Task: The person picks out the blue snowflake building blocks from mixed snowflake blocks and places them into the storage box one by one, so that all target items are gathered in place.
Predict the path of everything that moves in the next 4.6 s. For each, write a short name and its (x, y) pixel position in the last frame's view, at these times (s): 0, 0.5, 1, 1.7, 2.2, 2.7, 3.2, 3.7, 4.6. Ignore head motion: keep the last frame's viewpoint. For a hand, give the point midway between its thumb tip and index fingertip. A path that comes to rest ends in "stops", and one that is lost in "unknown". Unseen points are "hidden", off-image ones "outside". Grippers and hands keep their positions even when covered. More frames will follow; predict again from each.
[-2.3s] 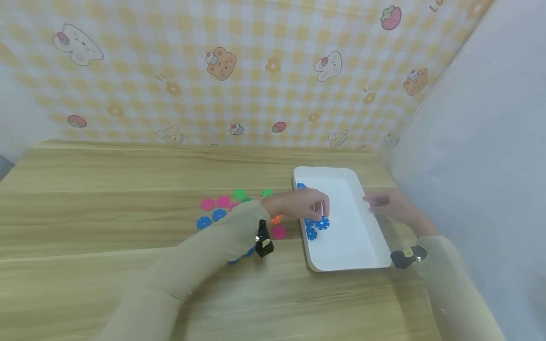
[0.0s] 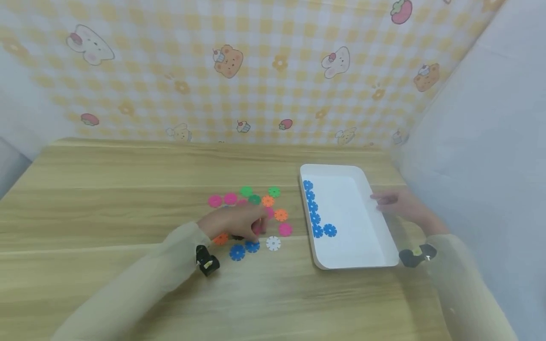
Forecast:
blue snowflake block: (253, 246) (252, 245) (253, 246) (253, 246) (254, 245) (269, 246) (315, 218) (329, 216) (328, 216)
left hand: (257, 238) (251, 247) (251, 249) (250, 249) (251, 249) (267, 247) (314, 218) (330, 213) (329, 215)

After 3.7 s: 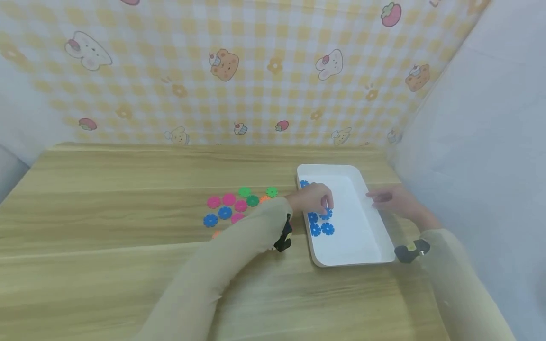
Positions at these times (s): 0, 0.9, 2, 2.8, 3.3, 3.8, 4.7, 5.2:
blue snowflake block: (224, 213) (224, 213) hidden (228, 212) (225, 212) (225, 213) (227, 213) (240, 211)
left hand: (328, 212) (327, 213) (277, 204) (230, 217) (221, 213) (220, 214) (222, 214) (237, 208)

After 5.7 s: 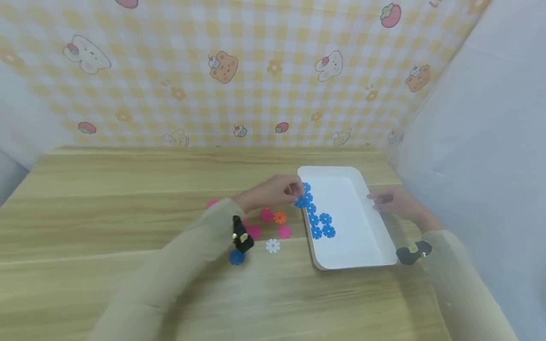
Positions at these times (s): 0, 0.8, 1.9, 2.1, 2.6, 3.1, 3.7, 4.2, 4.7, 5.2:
blue snowflake block: (301, 202) (323, 204) stops
left hand: (296, 197) (322, 200) (325, 189) (319, 184) (283, 182) (249, 192) (210, 219) (206, 224) stops

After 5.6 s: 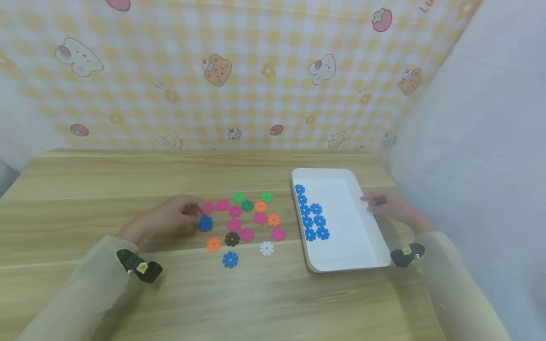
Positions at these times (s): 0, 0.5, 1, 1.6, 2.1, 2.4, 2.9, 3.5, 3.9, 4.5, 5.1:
blue snowflake block: (206, 224) (251, 204) (307, 188) (321, 187) (317, 193) (315, 195) stops
left hand: (199, 219) (247, 200) (303, 183) (319, 182) (316, 188) (315, 189) (315, 190) (315, 187) (291, 183) (252, 216) (234, 252)

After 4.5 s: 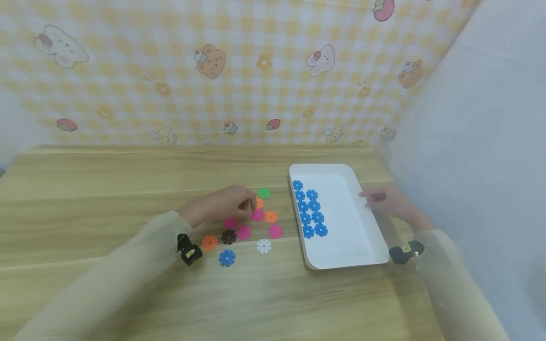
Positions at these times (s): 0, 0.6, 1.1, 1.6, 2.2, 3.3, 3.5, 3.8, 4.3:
blue snowflake block: (227, 258) (227, 258) (228, 258) (226, 257) (252, 214) (316, 178) (312, 179) (311, 182) (311, 184)
left hand: (249, 215) (230, 252) (223, 260) (222, 259) (250, 213) (315, 173) (312, 175) stops

